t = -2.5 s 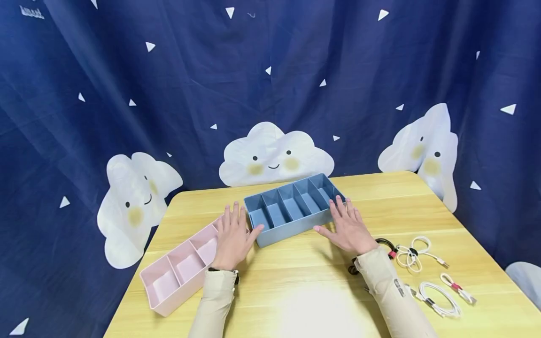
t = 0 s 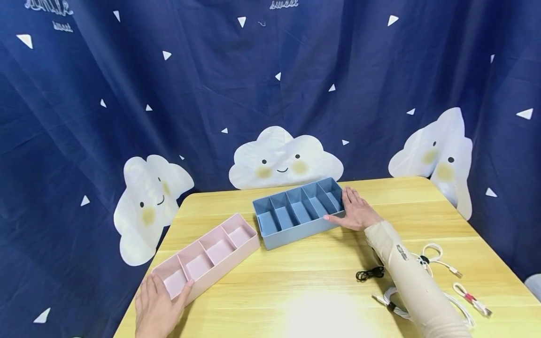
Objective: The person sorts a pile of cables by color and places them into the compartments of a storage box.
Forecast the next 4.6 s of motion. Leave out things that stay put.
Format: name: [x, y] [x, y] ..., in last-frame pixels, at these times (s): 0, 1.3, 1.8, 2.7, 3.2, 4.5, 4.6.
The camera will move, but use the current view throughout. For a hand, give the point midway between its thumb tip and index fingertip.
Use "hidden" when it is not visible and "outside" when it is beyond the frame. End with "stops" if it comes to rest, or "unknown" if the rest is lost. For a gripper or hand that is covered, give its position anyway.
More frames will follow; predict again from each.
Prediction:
pink four-compartment storage box: [206, 259] [212, 251] [213, 249] [223, 244] [227, 240] [241, 231] [243, 230]
blue five-compartment storage box: [300, 212] hidden [301, 212] [309, 214] [314, 215] [331, 216] [332, 216]
left hand: [167, 280] [174, 267] [173, 262] [185, 250] [189, 245] [206, 231] [207, 231]

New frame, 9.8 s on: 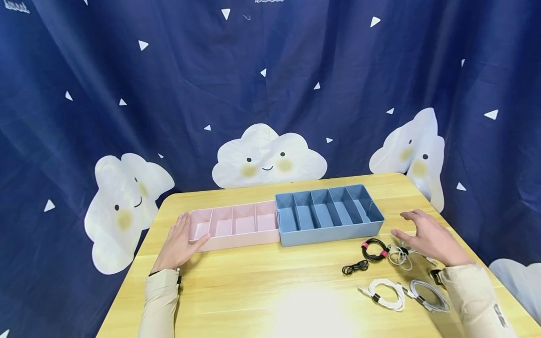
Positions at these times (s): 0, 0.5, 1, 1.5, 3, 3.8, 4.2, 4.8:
right hand: [397, 224] [409, 232] [411, 240] [412, 246] [411, 247] [409, 249] [411, 252] [412, 244]

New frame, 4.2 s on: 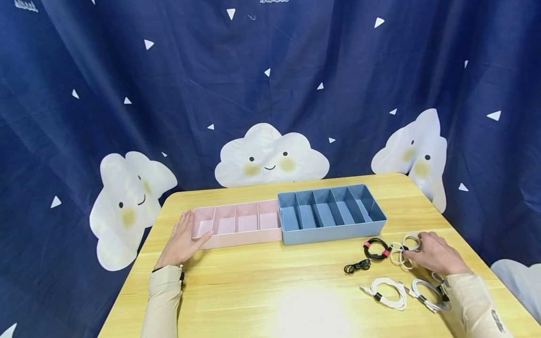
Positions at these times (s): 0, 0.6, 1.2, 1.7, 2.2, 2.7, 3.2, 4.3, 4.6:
looped white cable with black tie: [406, 250] [406, 247] [404, 244] [402, 241] [399, 237] [395, 234] [390, 231] [376, 227] [370, 226]
right hand: [412, 252] [414, 244] [411, 241] [408, 239] [405, 234] [401, 231] [395, 227] [379, 223] [373, 222]

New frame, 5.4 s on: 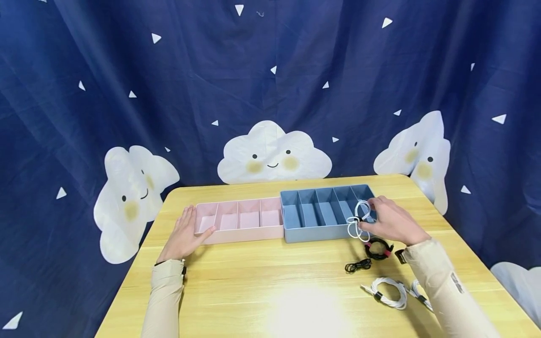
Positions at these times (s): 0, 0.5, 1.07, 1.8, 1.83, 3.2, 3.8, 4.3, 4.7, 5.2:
looped white cable with black tie: [358, 221] [350, 218] [341, 216] [328, 214] [328, 214] [312, 212] [307, 211] [301, 211] [299, 211] [296, 211]
right hand: [362, 217] [354, 214] [345, 213] [332, 210] [331, 209] [316, 206] [309, 206] [304, 206] [302, 207] [298, 205]

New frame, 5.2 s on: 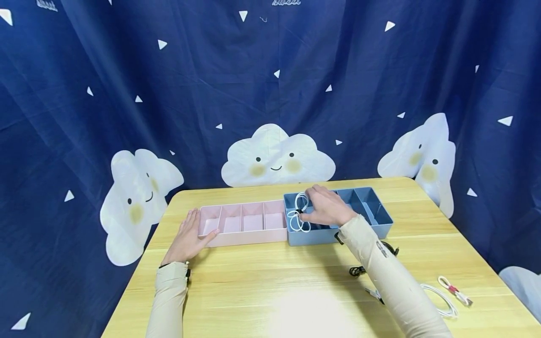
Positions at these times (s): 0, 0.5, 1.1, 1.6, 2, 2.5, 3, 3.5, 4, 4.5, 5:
looped white cable with black tie: [299, 213] [294, 213] [291, 213] [289, 213] [288, 213] [286, 212] [283, 213] [282, 214] [282, 214] [279, 215] [277, 215]
right hand: [301, 208] [296, 207] [293, 206] [291, 205] [289, 206] [287, 207] [285, 208] [283, 208] [282, 208] [281, 212] [278, 214]

